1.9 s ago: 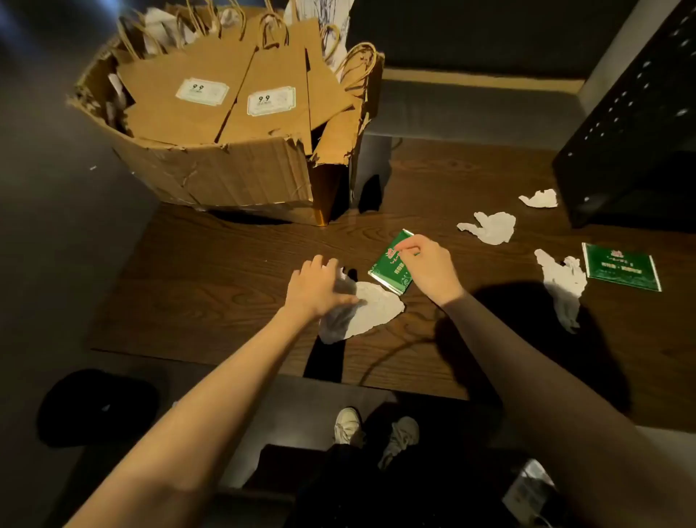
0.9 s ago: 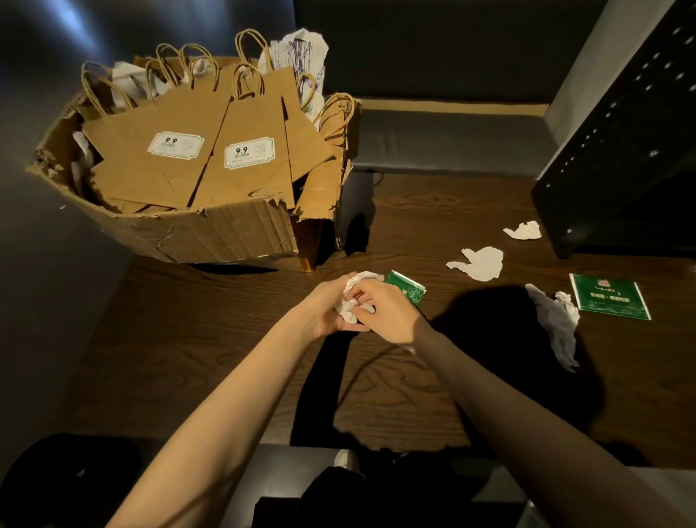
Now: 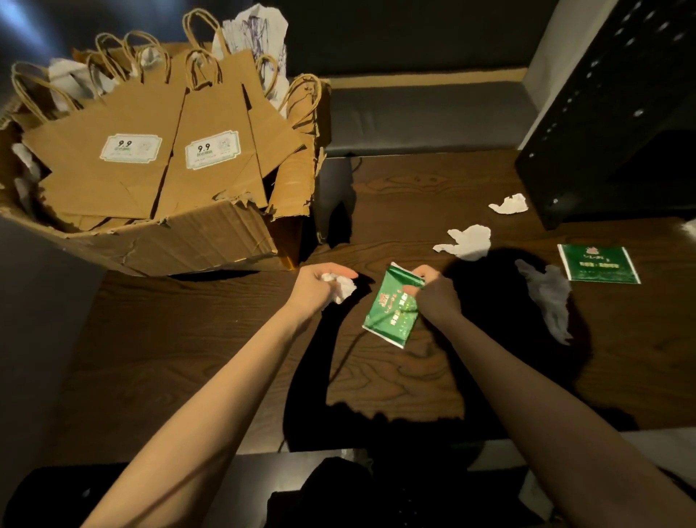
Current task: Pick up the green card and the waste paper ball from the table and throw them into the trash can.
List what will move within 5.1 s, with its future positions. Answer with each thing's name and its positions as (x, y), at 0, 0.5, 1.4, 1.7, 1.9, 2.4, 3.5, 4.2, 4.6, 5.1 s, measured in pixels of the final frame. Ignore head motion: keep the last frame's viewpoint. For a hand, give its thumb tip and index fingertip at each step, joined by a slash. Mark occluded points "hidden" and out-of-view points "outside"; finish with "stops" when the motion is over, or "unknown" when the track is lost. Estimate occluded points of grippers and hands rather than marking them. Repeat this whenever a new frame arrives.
large crumpled white tissue: (340, 286) (441, 255) (424, 247) (414, 253) (417, 247) (465, 241) (490, 241) (441, 229) (432, 224) (399, 196)
green card packet: (394, 305) (483, 261) (459, 243) (445, 243) (449, 240) (500, 235) (508, 206) (467, 212) (457, 206) (436, 171)
green card packet: (598, 263) (598, 263) (598, 263) (598, 263) (598, 263) (576, 264) (528, 222) (464, 210) (454, 204) (431, 168)
long crumpled white tissue: (548, 297) (548, 297) (518, 252) (492, 271) (493, 273) (598, 287) (576, 215) (515, 230) (507, 230) (500, 143)
rounded crumpled white tissue: (468, 242) (468, 242) (468, 242) (462, 240) (461, 252) (567, 256) (549, 189) (500, 201) (496, 200) (480, 145)
small crumpled white tissue: (510, 205) (510, 205) (510, 205) (510, 205) (510, 205) (510, 205) hidden hidden (503, 193) (493, 127)
left hand: (329, 289)/(352, 281) (468, 254)/(458, 262) (443, 246)/(442, 239) (429, 247)/(429, 242) (434, 244)/(433, 239) (482, 237)/(483, 230) (508, 219)/(507, 213) (452, 215)/(450, 206) (441, 209)/(442, 200) (408, 172)/(409, 164)
right hand: (406, 286)/(409, 282) (496, 231)/(496, 225) (525, 258)/(504, 233) (474, 262)/(452, 239) (481, 257)/(474, 242) (582, 259)/(581, 235) (531, 195)/(550, 204) (515, 202)/(512, 190) (500, 201)/(511, 200) (492, 109)/(470, 134)

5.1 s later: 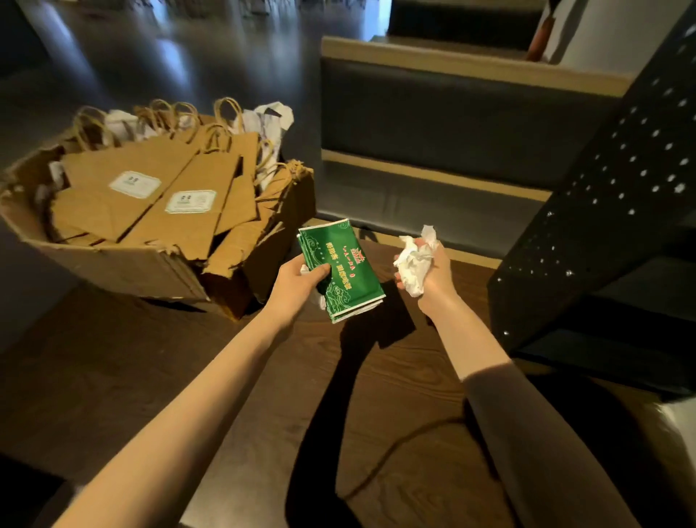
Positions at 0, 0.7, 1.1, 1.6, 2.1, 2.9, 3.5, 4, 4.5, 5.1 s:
large crumpled white tissue: (312, 285) (32, 289) outside outside outside outside outside (11, 470) stops
green card packet: (338, 274) (52, 260) outside outside outside outside outside stops
green card packet: (343, 269) (49, 253) outside outside outside outside (17, 466) stops
long crumpled white tissue: (414, 265) (158, 207) outside outside outside outside (36, 451) (22, 459) stops
rounded crumpled white tissue: (416, 259) (131, 202) outside outside outside outside (32, 443) (22, 456) stops
small crumpled white tissue: (421, 248) (132, 193) outside outside outside outside (31, 433) (19, 450) stops
left hand: (324, 267)/(331, 260) outside outside outside outside outside outside outside outside outside/(4, 521)
right hand: (425, 232)/(401, 248) (73, 176)/(48, 198) outside outside outside outside outside outside outside (58, 498)/(63, 489)

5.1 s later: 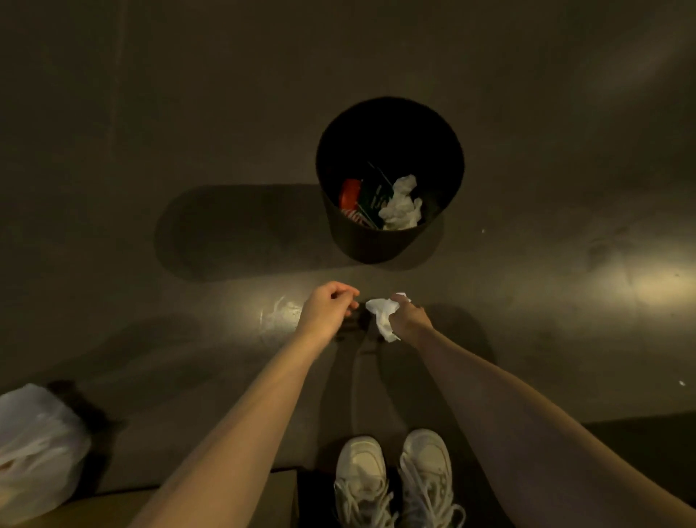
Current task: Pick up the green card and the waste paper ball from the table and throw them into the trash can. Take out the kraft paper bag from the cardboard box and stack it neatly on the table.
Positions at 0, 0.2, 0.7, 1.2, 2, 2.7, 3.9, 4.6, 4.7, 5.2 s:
twisted white tissue scrap: (385, 316) (386, 316) (420, 283) (486, 45) hidden hidden hidden hidden hidden hidden
left hand: (347, 289)/(359, 291) (351, 295)/(361, 298) (361, 259)/(380, 260) outside unknown
right hand: (390, 311)/(393, 295) (393, 320)/(394, 297) (460, 255)/(466, 241) outside unknown

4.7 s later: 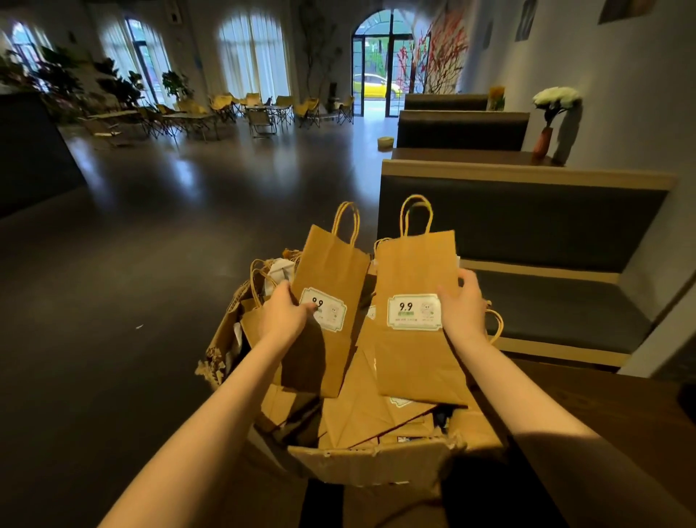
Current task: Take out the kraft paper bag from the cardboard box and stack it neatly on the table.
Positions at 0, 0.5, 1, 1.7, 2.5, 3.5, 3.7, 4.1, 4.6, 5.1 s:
kraft paper bag with label: (323, 311) (347, 272) (326, 299) (320, 295) (352, 257) (285, 302) (285, 300) (294, 273) (376, 255) (373, 294)
kraft paper bag with label: (415, 314) (389, 287) (332, 301) (327, 298) (360, 258) (287, 299) (286, 297) (295, 272) (381, 257) (378, 294)
kraft paper bag with label: (372, 401) (372, 401) (372, 401) (405, 377) (401, 325) (286, 296) (285, 294) (295, 272) (401, 274) (407, 313)
pair of kraft paper bags: hidden hidden (410, 306) (410, 306) (410, 306) (378, 334) (375, 329) (403, 279) (464, 267) (460, 259)
left hand: (313, 299)/(304, 286) (350, 257)/(362, 270) (315, 297)/(314, 282) (307, 289)/(307, 276) (356, 280)/(361, 267) (267, 299)/(261, 282) (266, 295)/(262, 281) (276, 266)/(256, 232) (391, 264)/(377, 241) (413, 279)/(402, 285)
right hand: (441, 282)/(450, 268) (422, 257)/(429, 247) (435, 314)/(435, 311) (433, 326)/(445, 300) (424, 225)/(419, 203) (359, 336)/(408, 313) (361, 327)/(388, 321) (432, 249)/(446, 244) (511, 217)/(526, 208) (520, 202)/(533, 194)

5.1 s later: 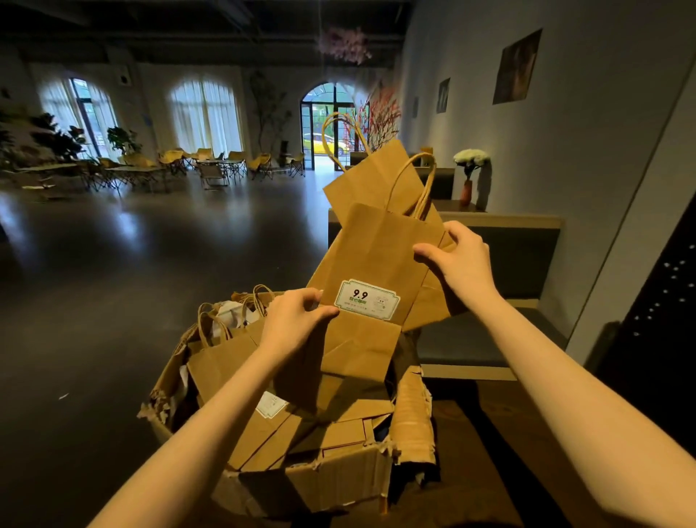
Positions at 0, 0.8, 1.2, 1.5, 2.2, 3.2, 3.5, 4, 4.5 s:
kraft paper bag with label: (310, 321) (336, 313) (321, 293) (303, 326) (346, 298) (504, 452) (480, 506) (475, 519) (474, 517)
kraft paper bag with label: (312, 319) (339, 310) (322, 293) (303, 327) (346, 298) (504, 452) (480, 505) (475, 517) (474, 516)
kraft paper bag with label: (314, 317) (340, 308) (322, 293) (303, 328) (346, 297) (504, 451) (480, 503) (475, 516) (474, 515)
pair of kraft paper bags: (375, 285) (363, 287) (323, 293) (303, 329) (346, 297) (504, 450) (479, 502) (474, 514) (474, 514)
left hand: (342, 305)/(334, 311) (317, 296)/(318, 278) (298, 291)/(293, 280) (286, 323)/(273, 302) (328, 304)/(314, 279) (500, 476)/(459, 434) (476, 527)/(439, 490) outside (478, 507)/(466, 501)
right hand: (414, 239)/(423, 233) (388, 286)/(394, 274) (339, 293)/(356, 273) (320, 324)/(345, 303) (365, 293)/(376, 275) (528, 452)/(520, 415) (498, 505)/(491, 477) outside/(498, 512) (515, 506)/(503, 495)

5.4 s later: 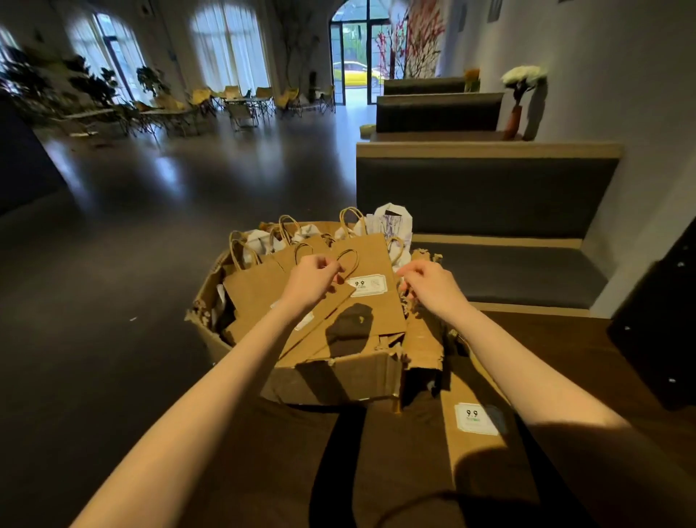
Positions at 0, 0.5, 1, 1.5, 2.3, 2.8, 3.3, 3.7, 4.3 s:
kraft paper bag with label: (301, 316) (301, 316) (302, 319) (290, 273) (245, 244) (216, 246) (234, 245) (230, 227) (259, 217)
kraft paper bag with label: (368, 285) (368, 285) (366, 287) (372, 233) (284, 244) (262, 254) (277, 249) (276, 237) (277, 222)
bunch of kraft paper bags: hidden hidden hidden (347, 312) (347, 312) (335, 310) (337, 292) (345, 284) (326, 205)
left hand: (338, 260)/(346, 270) (292, 282)/(293, 280) (300, 314)/(275, 286) (276, 253)/(270, 248) (247, 242)/(246, 230) (223, 255)/(224, 244) (242, 244)/(242, 240) (254, 234)/(248, 223) (259, 228)/(259, 220)
right hand: (405, 266)/(394, 271) (369, 275)/(380, 267) (361, 293)/(393, 273) (383, 230)/(399, 219) (335, 245)/(334, 245) (304, 322)/(322, 298) (315, 273)/(319, 276) (324, 251)/(329, 241) (359, 197)/(358, 191)

